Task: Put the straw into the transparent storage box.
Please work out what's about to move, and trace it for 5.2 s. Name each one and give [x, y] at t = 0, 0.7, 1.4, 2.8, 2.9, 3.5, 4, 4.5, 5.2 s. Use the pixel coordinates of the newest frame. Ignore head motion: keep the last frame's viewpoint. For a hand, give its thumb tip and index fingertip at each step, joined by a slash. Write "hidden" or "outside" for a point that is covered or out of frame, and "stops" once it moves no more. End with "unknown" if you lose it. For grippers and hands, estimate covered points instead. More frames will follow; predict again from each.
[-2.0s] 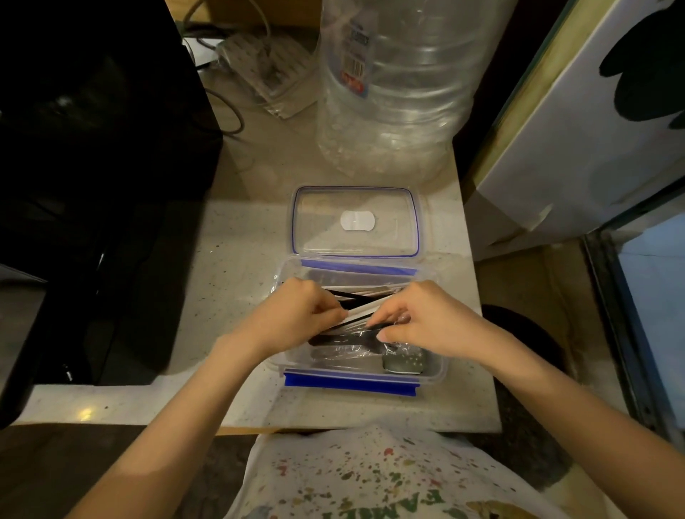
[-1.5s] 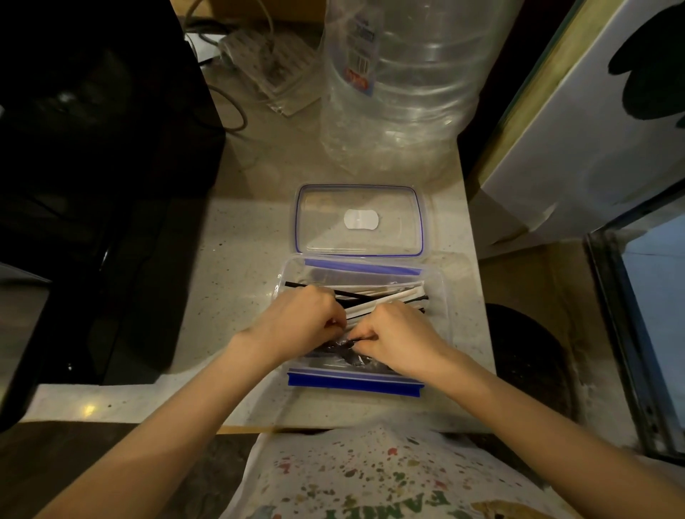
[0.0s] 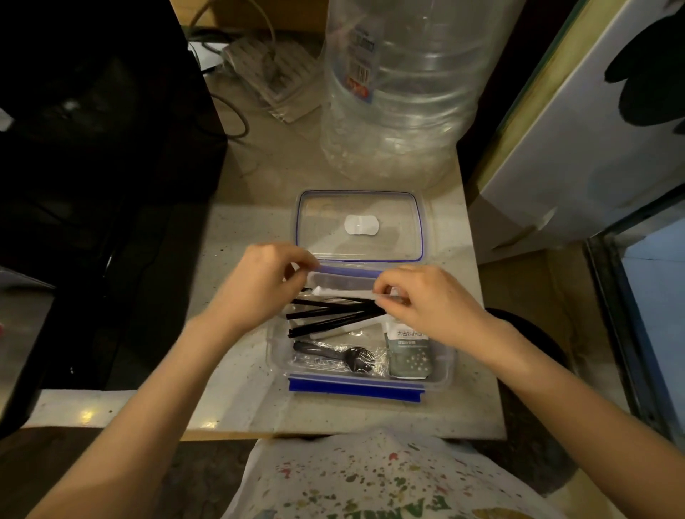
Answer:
bundle of white wrapped straws: [349, 294] [347, 298] [347, 298] [339, 295] [338, 295] [348, 298] [354, 297] [358, 295] [365, 291]
left hand: [307, 268]/[321, 260] [321, 308]/[329, 296] [309, 305]/[316, 302] [330, 318]/[328, 321] [332, 318]/[330, 321] [331, 291]/[334, 288] [333, 290]/[330, 287] [331, 284]/[332, 288] [320, 309]/[326, 300]
right hand: [375, 297]/[373, 295] [375, 320]/[365, 318] [379, 318]/[373, 319] [385, 316]/[367, 303] [368, 296]/[352, 284] [373, 304]/[357, 291] [392, 315]/[382, 306] [397, 320]/[379, 299] [399, 286]/[390, 273]

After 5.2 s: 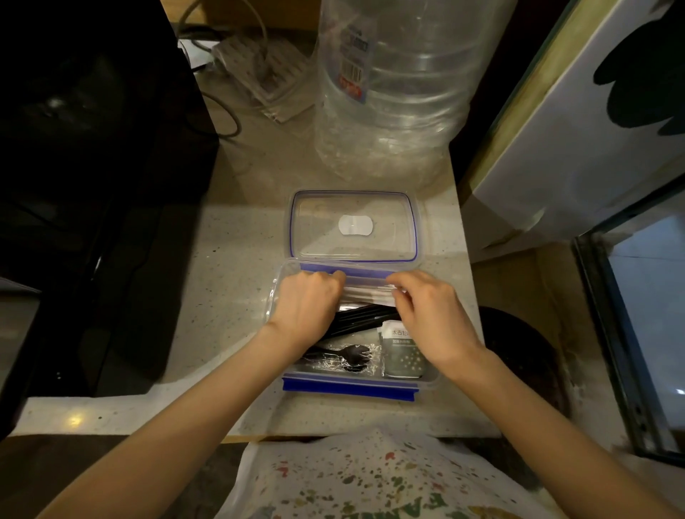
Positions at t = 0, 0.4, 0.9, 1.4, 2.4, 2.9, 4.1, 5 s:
bundle of black straws: [354, 319] [354, 319] [354, 319] [355, 325] [340, 305] [345, 290] [303, 312] [327, 294]
bundle of white wrapped straws: [361, 292] [358, 294] [358, 297] [347, 299] [347, 299] hidden [353, 302] [363, 310]
left hand: [315, 310]/[321, 301] [315, 318]/[323, 307] [322, 299]/[325, 299] [338, 298]/[339, 299] [338, 268]/[341, 288] [372, 284]/[388, 264] [323, 289]/[338, 289] [344, 281]/[362, 290]
right hand: [394, 287]/[384, 273] [405, 298]/[392, 285] [403, 292]/[398, 298] [364, 327]/[354, 311] [360, 295]/[341, 284] [325, 304]/[312, 281] [392, 313]/[393, 274] [407, 296]/[395, 272]

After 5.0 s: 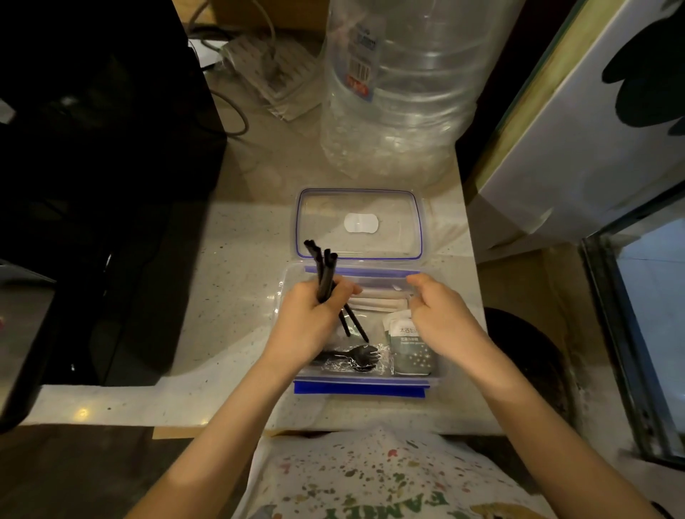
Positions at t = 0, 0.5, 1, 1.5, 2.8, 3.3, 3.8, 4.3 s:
bundle of black straws: [333, 289] [346, 290] [326, 278] [329, 285] [349, 270] [377, 283] [370, 295] [367, 308]
left hand: [350, 277]/[367, 286] [366, 291]/[383, 298] [346, 276]/[364, 281] [351, 289]/[367, 293] [368, 280]/[381, 286] [392, 301]/[389, 315] [377, 301]/[370, 319] [381, 307]/[367, 317]
right hand: [412, 293]/[400, 269] [402, 318]/[387, 304] [412, 330]/[382, 314] [416, 315]/[381, 311] [353, 304]/[343, 237] [360, 265]/[363, 284] [407, 233]/[381, 249] [386, 300]/[382, 292]

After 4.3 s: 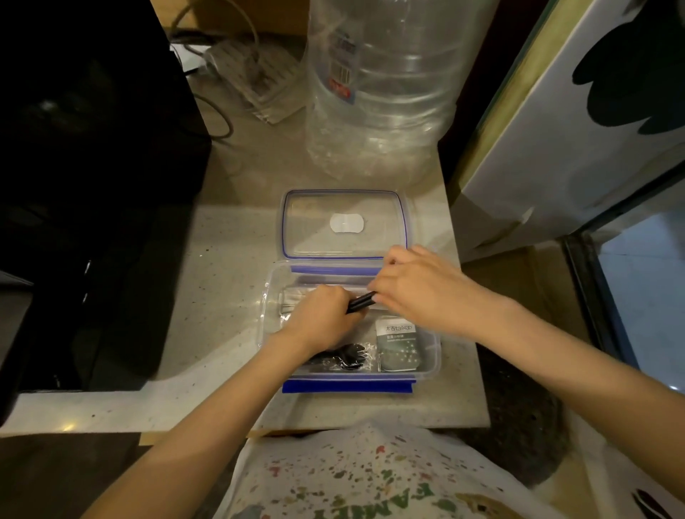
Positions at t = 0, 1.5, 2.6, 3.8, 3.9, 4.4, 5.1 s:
bundle of black straws: [353, 306] [347, 323] stops
left hand: [368, 304]/[354, 316] [348, 323]/[344, 317] [300, 333]/[307, 316] [333, 328]/[334, 317] [328, 323]/[334, 314] [325, 323]/[330, 315] [316, 311]/[324, 315]
right hand: [372, 297]/[367, 290] [362, 318]/[353, 315] [397, 338]/[383, 321] [394, 259]/[386, 253] [404, 248]/[393, 244] [357, 316]/[353, 300] [335, 343]/[334, 337]

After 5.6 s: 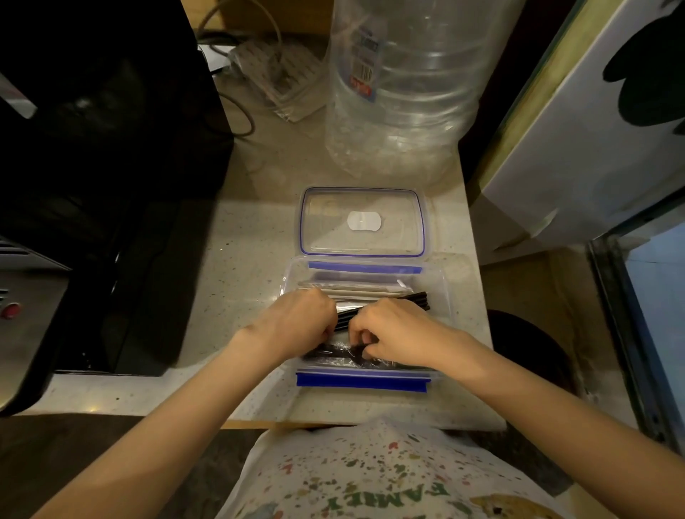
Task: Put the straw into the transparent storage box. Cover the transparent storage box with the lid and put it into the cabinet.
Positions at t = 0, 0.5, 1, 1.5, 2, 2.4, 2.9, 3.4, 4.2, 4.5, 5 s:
transparent lid with blue seal: [363, 222] [363, 222] [363, 222] [363, 222] [363, 222] [363, 221] [363, 222] [361, 228] [368, 302] [368, 309] [367, 314]
left hand: [332, 323]/[331, 329] [330, 319]/[329, 325] [323, 319]/[327, 306] [324, 319]/[330, 306] [345, 270]/[349, 272] [309, 213]/[296, 206] [300, 223]/[291, 223] [283, 236]/[277, 203] [290, 354]/[313, 280] [299, 365]/[307, 284] [310, 371]/[304, 296]
right hand: [359, 348]/[347, 340] [354, 348]/[339, 330] [412, 322]/[404, 311] [423, 334]/[408, 316] [389, 261]/[382, 260] [425, 219]/[437, 221] [435, 227]/[438, 236] [461, 226]/[439, 210] [417, 369]/[442, 278] [416, 374]/[442, 285] [416, 381]/[441, 290]

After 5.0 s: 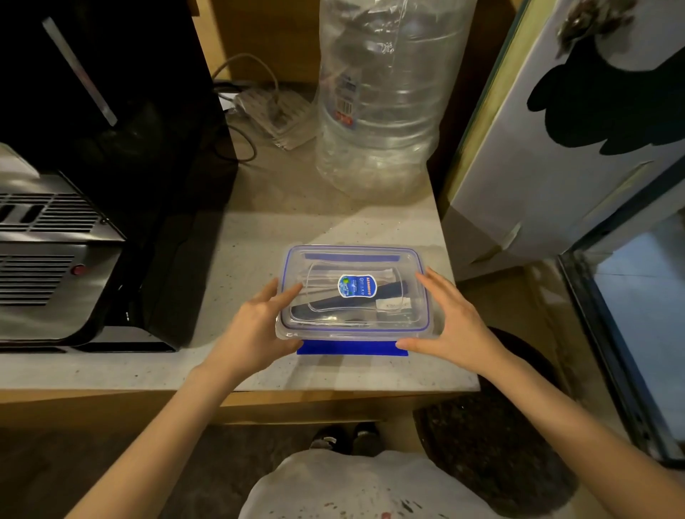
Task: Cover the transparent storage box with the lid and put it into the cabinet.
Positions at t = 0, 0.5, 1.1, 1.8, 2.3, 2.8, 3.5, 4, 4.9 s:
transparent storage box with blue latches: [354, 305] [354, 305] [354, 305] [354, 305] [354, 305] [354, 305] [354, 305] [357, 251] outside
transparent lid with blue seal: [355, 288] [356, 282] [356, 282] [356, 282] [357, 282] [355, 288] [354, 283] [356, 242] outside
bundle of black straws: [350, 300] [350, 300] [350, 300] [350, 300] [350, 300] [350, 300] [350, 300] [354, 252] [436, 19]
bundle of white wrapped straws: [342, 286] [342, 286] [342, 286] [342, 286] hidden hidden hidden [377, 245] hidden
black cutlery in clear wrapping: [340, 316] [340, 316] [340, 316] [340, 316] [340, 316] [340, 316] [340, 316] [330, 250] outside
left hand: [309, 336]/[303, 273] [317, 342]/[323, 291] [322, 353]/[335, 301] [327, 343]/[336, 307] [346, 270]/[345, 265] [353, 250]/[334, 241] [352, 238]/[339, 231] [341, 294]/[304, 218] [373, 65]/outside
right hand: [398, 341]/[415, 266] [393, 329]/[384, 288] [373, 352]/[371, 303] [379, 326]/[370, 299] [371, 249]/[365, 230] [364, 254]/[363, 239] [364, 244]/[359, 239] [387, 238]/[395, 227] [451, 51]/outside

